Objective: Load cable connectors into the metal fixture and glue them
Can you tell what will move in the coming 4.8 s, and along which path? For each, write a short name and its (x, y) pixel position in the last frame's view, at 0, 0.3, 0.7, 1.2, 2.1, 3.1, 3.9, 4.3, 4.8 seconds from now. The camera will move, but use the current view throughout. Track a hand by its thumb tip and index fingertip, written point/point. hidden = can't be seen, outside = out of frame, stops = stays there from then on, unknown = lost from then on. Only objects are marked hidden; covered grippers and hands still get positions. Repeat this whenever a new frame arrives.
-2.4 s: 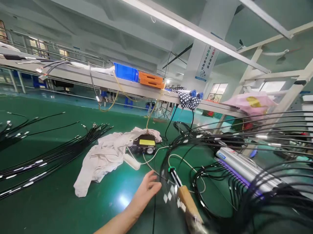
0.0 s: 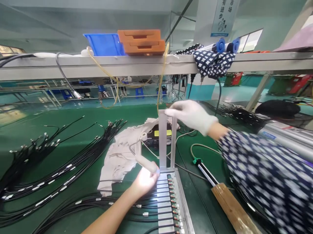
slotted metal fixture with hinged lid: (169, 192) (168, 175) (168, 184) (170, 190) stops
glue syringe with taped handle: (230, 205) (230, 205) (230, 205) (230, 205) (243, 220) (200, 153) stops
black cable bundle with white labels: (83, 203) (83, 203) (83, 203) (59, 233) (76, 218) (33, 232) stops
black cable bundle with metal connectors: (149, 231) (149, 231) (149, 231) (149, 231) (149, 231) outside outside outside outside
left hand: (162, 173)/(160, 172) (158, 173)/(158, 175) (151, 193)/(151, 172) (127, 210)/(125, 205) (121, 205)/(114, 210) outside outside outside (120, 181)/(121, 170)
right hand: (165, 118)/(171, 121) (160, 117)/(162, 117) (168, 131)/(170, 129) (175, 179)/(175, 171) (230, 209)/(227, 177) (181, 194)/(177, 185) stops

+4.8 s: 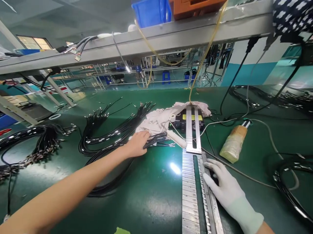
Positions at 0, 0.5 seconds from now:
black cable bundle with white labels: (108, 153) (119, 148)

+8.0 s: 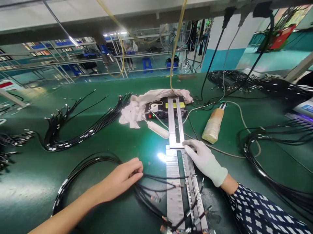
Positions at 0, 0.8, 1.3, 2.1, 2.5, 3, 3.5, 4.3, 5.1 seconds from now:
looped black cable bundle with connectors: (81, 169) (100, 157) (107, 155) (111, 153) (104, 158) (110, 155) (111, 155) (106, 158) (115, 155)
left hand: (142, 172)/(138, 179) (162, 167)/(166, 169) (161, 162)/(171, 162) (157, 164)/(169, 161) (154, 186)/(157, 186) (162, 166)/(171, 165) (160, 168)/(171, 166) (167, 172)/(174, 172) (170, 172)/(179, 169)
right hand: (186, 146)/(183, 146) (199, 159)/(194, 153) (197, 160)/(193, 155) (196, 160)/(190, 157) (197, 169)/(192, 163) (197, 165)/(192, 161) (197, 165)/(192, 161) (197, 169)/(192, 165) (198, 169)/(193, 164)

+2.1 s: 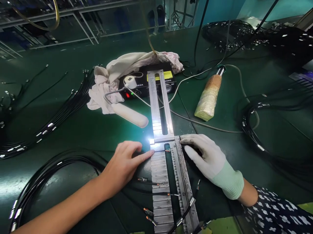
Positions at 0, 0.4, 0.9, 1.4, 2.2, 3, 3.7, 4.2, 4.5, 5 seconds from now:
looped black cable bundle with connectors: (59, 162) (50, 171) (55, 167) (58, 166) (47, 175) (60, 167) (53, 173) (57, 170) (60, 168) (64, 166)
left hand: (140, 156)/(155, 151) (139, 183)/(142, 183) (146, 159)/(158, 156) (145, 161)/(158, 156) (152, 166)/(162, 162) (155, 166)/(167, 159) (147, 186)/(158, 172) (140, 172)/(157, 169) (142, 169)/(156, 165) (143, 172)/(158, 168)
right hand: (187, 146)/(180, 143) (189, 155)/(183, 150) (188, 152)/(182, 147) (188, 151)/(182, 147) (189, 156)/(183, 152) (189, 155)/(183, 151) (191, 161)/(184, 153) stops

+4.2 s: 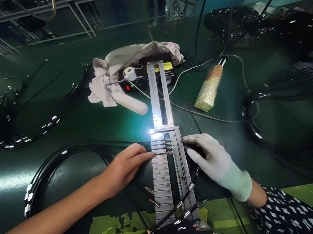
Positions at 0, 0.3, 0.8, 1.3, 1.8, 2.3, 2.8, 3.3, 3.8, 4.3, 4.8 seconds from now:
looped black cable bundle with connectors: (64, 153) (66, 152) (70, 150) (65, 152) (58, 156) (68, 153) (74, 151) (56, 166) (53, 166) (61, 157) (66, 155)
left hand: (141, 159)/(157, 156) (142, 156)/(156, 152) (144, 159)/(158, 155) (141, 164)/(155, 154) (130, 177)/(134, 182) (148, 163)/(160, 157) (150, 164)/(159, 158) (145, 196)/(155, 183) (150, 184)/(158, 178) (148, 167)/(158, 159) (143, 170)/(157, 162)
right hand: (190, 149)/(185, 143) (190, 149)/(184, 143) (189, 148)/(184, 143) (189, 148)/(183, 144) (191, 152)/(184, 146) (190, 150)/(185, 146) (191, 150)/(186, 146) (171, 153)/(175, 139) (186, 147)/(184, 137) stops

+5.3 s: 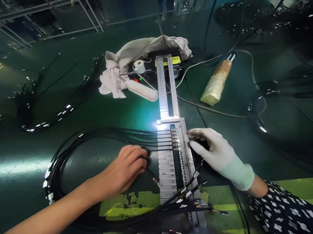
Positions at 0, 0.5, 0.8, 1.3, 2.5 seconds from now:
looped black cable bundle with connectors: (78, 138) (86, 134) (88, 133) (90, 132) (92, 132)
left hand: (140, 167)/(144, 170) (157, 157)/(168, 153) (158, 158)/(169, 153) (158, 157)/(168, 153) (154, 160)/(166, 154)

